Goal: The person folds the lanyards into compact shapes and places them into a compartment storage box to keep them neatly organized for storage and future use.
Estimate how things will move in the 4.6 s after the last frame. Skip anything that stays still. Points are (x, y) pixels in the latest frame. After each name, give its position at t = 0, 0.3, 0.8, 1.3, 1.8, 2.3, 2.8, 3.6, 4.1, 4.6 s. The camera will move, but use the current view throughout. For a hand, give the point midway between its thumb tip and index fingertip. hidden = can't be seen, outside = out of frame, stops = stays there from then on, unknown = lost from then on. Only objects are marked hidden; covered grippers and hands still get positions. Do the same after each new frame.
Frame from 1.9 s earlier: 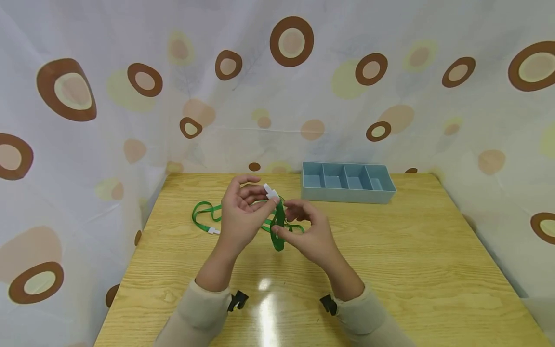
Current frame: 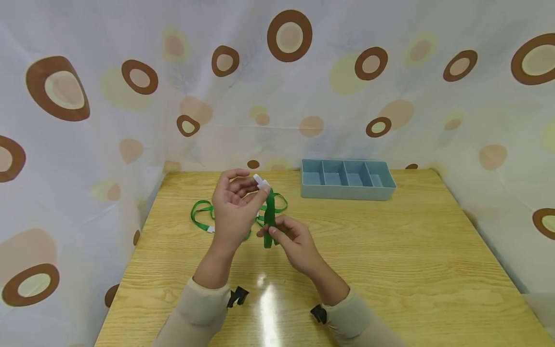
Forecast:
green lanyard with white clip: (270, 213) (268, 208) (266, 207) (265, 204) (269, 204) (281, 207) (284, 210) (273, 214) (289, 219) (277, 211)
left hand: (266, 182) (254, 178) (239, 177) (231, 177) (231, 177) (242, 182) (247, 186) (261, 194) (282, 200) (263, 192)
right hand: (274, 226) (281, 229) (297, 231) (307, 231) (314, 231) (328, 223) (334, 227) (318, 222) (286, 221) (299, 222)

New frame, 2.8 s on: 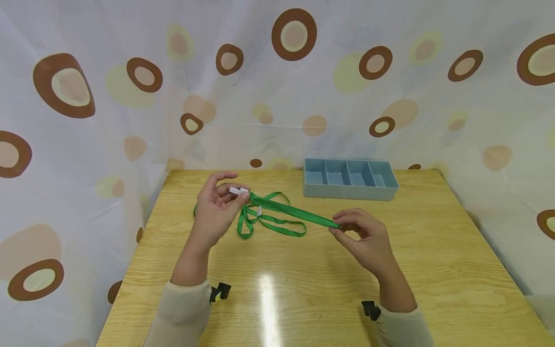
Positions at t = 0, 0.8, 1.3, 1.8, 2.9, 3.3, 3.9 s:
green lanyard with white clip: (287, 209) (276, 213) (292, 218) (280, 210) (283, 202) stops
left hand: (250, 185) (264, 193) (286, 199) (267, 191) (246, 183) (246, 184) (244, 188)
right hand: (337, 227) (322, 221) (289, 220) (303, 221) (339, 213) (340, 215) (346, 214)

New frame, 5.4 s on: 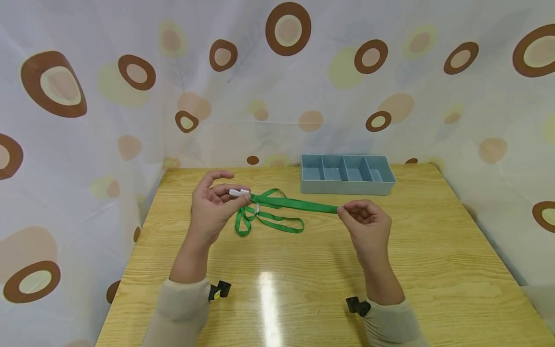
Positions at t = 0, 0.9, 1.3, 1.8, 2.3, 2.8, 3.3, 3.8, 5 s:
green lanyard with white clip: (287, 202) (284, 215) (286, 217) (289, 219) (290, 218) (291, 218) (289, 220) (282, 215) (286, 208)
left hand: (249, 187) (272, 195) (283, 201) (289, 202) (289, 201) (292, 204) (286, 200) (274, 188) (272, 190)
right hand: (346, 207) (320, 211) (302, 214) (300, 214) (299, 215) (300, 215) (296, 218) (291, 227) (314, 217)

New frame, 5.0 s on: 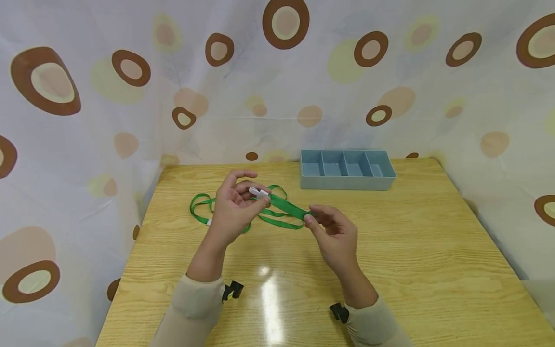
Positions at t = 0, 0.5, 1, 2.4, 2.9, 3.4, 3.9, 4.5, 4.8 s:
left hand: (270, 188) (269, 188) (268, 188) (283, 195) (286, 196) (286, 203) (293, 206) stops
right hand: (313, 214) (312, 218) (307, 227) (295, 215) (296, 216) (299, 208) (294, 208) (296, 213) unknown

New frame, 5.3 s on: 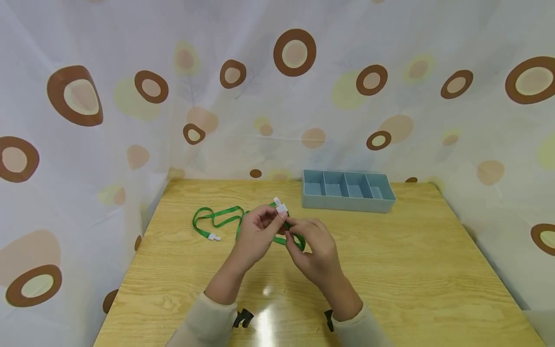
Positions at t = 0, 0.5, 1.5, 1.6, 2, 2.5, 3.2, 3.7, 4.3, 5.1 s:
green lanyard with white clip: (287, 222) (282, 217) (281, 216) (281, 216) (278, 223) (279, 224) (289, 231) stops
left hand: (292, 216) (282, 207) (280, 207) (280, 207) (281, 211) (284, 216) (293, 224) (292, 228) stops
right hand: (294, 231) (296, 232) (301, 237) (299, 238) (292, 247) (292, 250) (305, 235) (304, 235) (300, 236) (298, 232)

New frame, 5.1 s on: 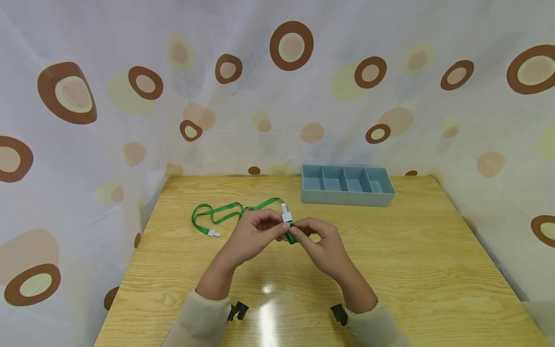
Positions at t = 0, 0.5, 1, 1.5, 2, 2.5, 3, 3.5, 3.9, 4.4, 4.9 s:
green lanyard with white clip: (290, 227) (291, 229) (294, 229) (305, 227) (312, 227) (309, 227) (311, 225) (319, 206) (329, 193) (320, 178) (316, 180)
left hand: (293, 225) (293, 228) (297, 228) (302, 231) (312, 211) (314, 193) stops
right hand: (296, 228) (298, 230) (300, 231) (311, 229) (317, 229) (315, 230) (317, 228) (324, 210) (332, 195) (324, 181) (321, 182)

